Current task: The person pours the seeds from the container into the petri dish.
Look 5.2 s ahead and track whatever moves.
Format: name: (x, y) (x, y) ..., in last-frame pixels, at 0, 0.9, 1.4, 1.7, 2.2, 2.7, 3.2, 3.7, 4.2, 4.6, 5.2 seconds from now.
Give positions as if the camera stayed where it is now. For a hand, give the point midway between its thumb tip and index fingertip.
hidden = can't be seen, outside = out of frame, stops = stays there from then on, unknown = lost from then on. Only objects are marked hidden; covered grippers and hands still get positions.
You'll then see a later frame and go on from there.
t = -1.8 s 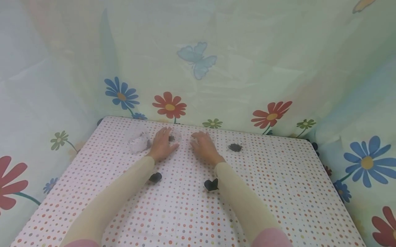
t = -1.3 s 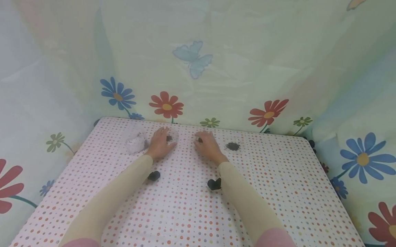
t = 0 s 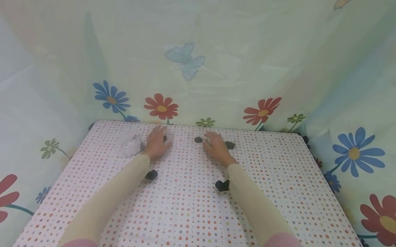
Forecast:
left hand: (177, 135) (187, 133) (188, 134) (183, 135) (180, 136) stops
right hand: (212, 138) (217, 140) (217, 140) (217, 142) (214, 145) (212, 147) (212, 150) (210, 153) (208, 159) (206, 164) (204, 171)

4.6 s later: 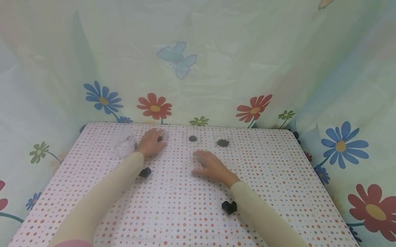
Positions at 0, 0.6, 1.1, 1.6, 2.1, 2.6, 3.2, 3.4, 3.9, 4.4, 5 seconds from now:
clear petri dish lid: (199, 168) (199, 168) (199, 168) (198, 168) (198, 165) (198, 163) (200, 160) (200, 160) (201, 156) (201, 152) (200, 150)
right hand: (201, 163) (199, 169) (199, 171) (198, 169) (198, 166) (199, 163) (202, 159) (202, 159) (204, 156) (203, 153) unknown

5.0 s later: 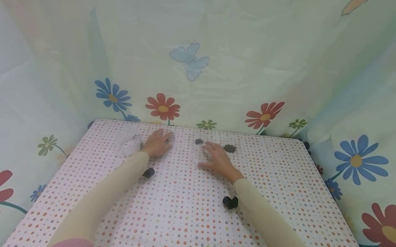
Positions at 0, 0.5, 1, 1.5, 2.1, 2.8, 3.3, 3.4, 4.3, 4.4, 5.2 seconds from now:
clear petri dish lid: (205, 154) (204, 153) (204, 151) (204, 150) (204, 148) (203, 146) (202, 144) (202, 144) stops

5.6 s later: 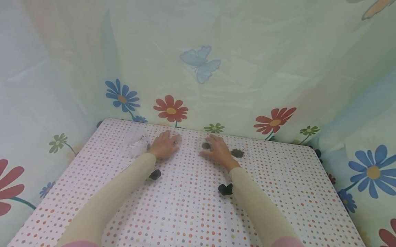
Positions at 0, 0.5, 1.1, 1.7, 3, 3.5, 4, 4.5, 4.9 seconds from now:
right hand: (211, 146) (208, 146) (210, 146) (216, 147) (226, 152) unknown

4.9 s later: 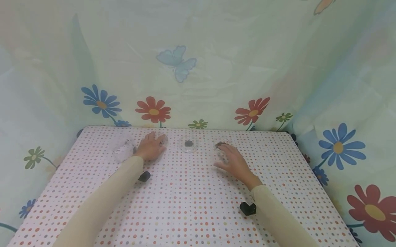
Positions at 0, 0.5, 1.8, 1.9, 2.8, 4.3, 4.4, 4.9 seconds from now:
clear petri dish lid: hidden (228, 170) (228, 170) (228, 170) (228, 171) (228, 163) stops
right hand: (225, 155) (227, 159) (230, 169) (229, 170) (230, 172) (233, 163) stops

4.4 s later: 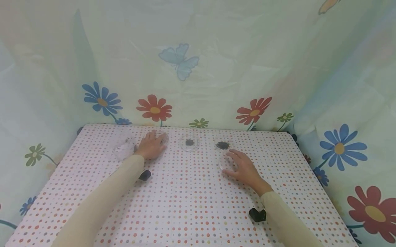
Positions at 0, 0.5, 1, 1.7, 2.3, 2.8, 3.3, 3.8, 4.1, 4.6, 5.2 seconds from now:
clear petri dish lid: (228, 162) (228, 160) (227, 158) (227, 155) (226, 153) (226, 151) (226, 149) (225, 148) (224, 147) stops

